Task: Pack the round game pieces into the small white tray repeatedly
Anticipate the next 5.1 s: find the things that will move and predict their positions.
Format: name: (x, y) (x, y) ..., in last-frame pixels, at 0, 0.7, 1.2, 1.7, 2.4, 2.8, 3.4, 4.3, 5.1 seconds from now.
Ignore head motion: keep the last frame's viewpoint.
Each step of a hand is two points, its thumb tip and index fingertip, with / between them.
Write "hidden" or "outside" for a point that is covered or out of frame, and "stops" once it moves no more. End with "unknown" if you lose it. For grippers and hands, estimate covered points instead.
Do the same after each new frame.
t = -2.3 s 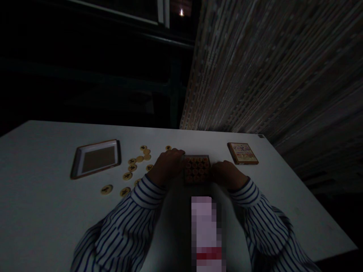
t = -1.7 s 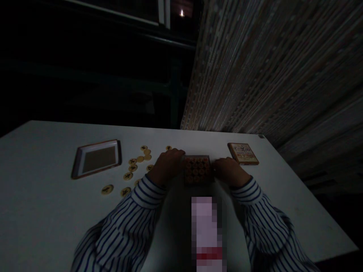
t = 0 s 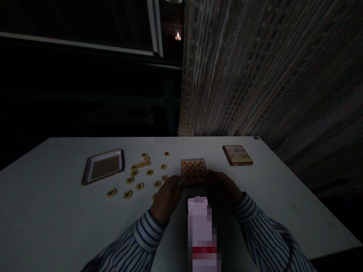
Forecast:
round wooden game piece: (155, 196) (155, 196) (155, 196) (155, 196) hidden hidden hidden (157, 197) (164, 194)
left hand: (181, 185)/(182, 178) (185, 191)/(188, 183) (184, 191)/(186, 184) (184, 192)/(186, 188) (164, 189)/(166, 187) (157, 188)/(160, 186) (158, 197)/(158, 193) (159, 201)/(159, 192) (165, 199)/(166, 190)
right hand: (207, 183)/(203, 175) (207, 182)/(205, 176) (209, 184)/(205, 175) (207, 182)/(207, 175) (205, 181)/(203, 178) (185, 191)/(183, 188) (185, 196)/(181, 194) (187, 195)/(185, 190) (188, 193)/(186, 192)

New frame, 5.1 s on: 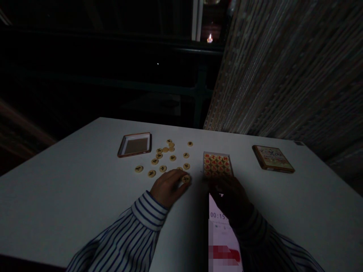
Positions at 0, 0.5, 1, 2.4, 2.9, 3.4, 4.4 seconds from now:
round wooden game piece: (186, 178) (187, 175) (199, 169) hidden hidden hidden hidden
left hand: (188, 184)/(189, 175) (187, 182)/(190, 169) (199, 175)/(201, 163) (219, 176)/(219, 173) (223, 177)/(223, 171) (220, 172)/(223, 171) (212, 167)/(212, 166)
right hand: (212, 184)/(209, 183) (213, 185)/(210, 183) (216, 182)/(214, 184) (226, 174)/(222, 171) (227, 173)/(224, 170) (229, 173)/(225, 170) (228, 177)/(226, 167)

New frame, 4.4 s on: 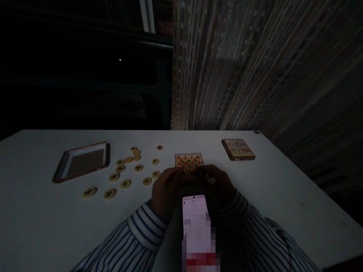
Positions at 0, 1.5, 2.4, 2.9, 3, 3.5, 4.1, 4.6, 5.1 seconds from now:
right hand: (198, 179)/(196, 169) (207, 177)/(203, 170) (206, 178)/(203, 172) (206, 178)/(202, 170) (205, 178)/(202, 169) (205, 178)/(202, 172) stops

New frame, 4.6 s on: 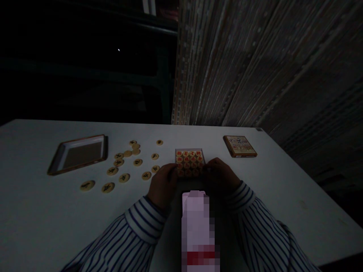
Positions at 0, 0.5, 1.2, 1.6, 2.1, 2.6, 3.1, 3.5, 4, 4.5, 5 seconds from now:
left hand: (175, 171)/(178, 165) (175, 171)/(178, 165) (177, 172)/(178, 165) (182, 177)/(179, 164) (181, 176)/(180, 165) (180, 174)/(177, 163) (158, 172)/(153, 160) (153, 175)/(151, 163) (147, 181)/(146, 174) stops
right hand: (206, 174)/(203, 169) (206, 175)/(203, 169) (206, 175)/(203, 165) (206, 178)/(203, 163) (206, 177)/(203, 163) (208, 174)/(206, 163) (204, 173)/(203, 167) (184, 178)/(180, 174) (172, 187)/(168, 180) (174, 187)/(170, 182) (177, 187)/(171, 181)

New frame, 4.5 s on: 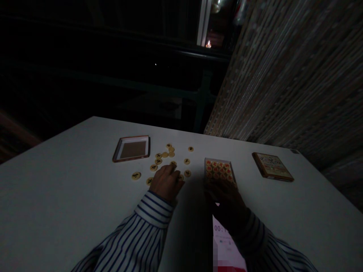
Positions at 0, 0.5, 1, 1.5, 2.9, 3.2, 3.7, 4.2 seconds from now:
round wooden game piece: (181, 177) (181, 177) (184, 175) (187, 174) (198, 180) (201, 181) hidden hidden
left hand: (181, 181)/(180, 175) (182, 180)/(181, 175) (186, 179)/(185, 172) (191, 177)/(188, 171) (199, 183)/(199, 175) (201, 186)/(202, 177) (204, 190)/(207, 183) (208, 188)/(210, 180)
right hand: (209, 193)/(204, 187) (211, 193)/(206, 187) (212, 194)/(206, 186) (213, 193)/(207, 187) (219, 189)/(214, 186) (222, 187)/(217, 185) (223, 188)/(218, 184) (229, 184)/(224, 182)

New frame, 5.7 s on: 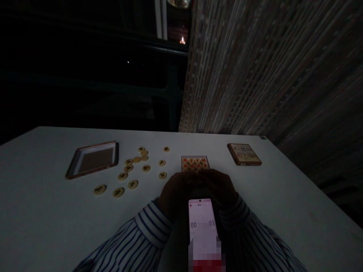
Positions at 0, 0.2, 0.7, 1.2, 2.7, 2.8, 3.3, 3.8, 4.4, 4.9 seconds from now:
left hand: (195, 180)/(201, 176) (194, 180)/(201, 176) (190, 182)/(193, 174) (190, 183)/(192, 175) (194, 181)/(195, 176) (193, 181)/(195, 176) (184, 174)/(185, 171) stops

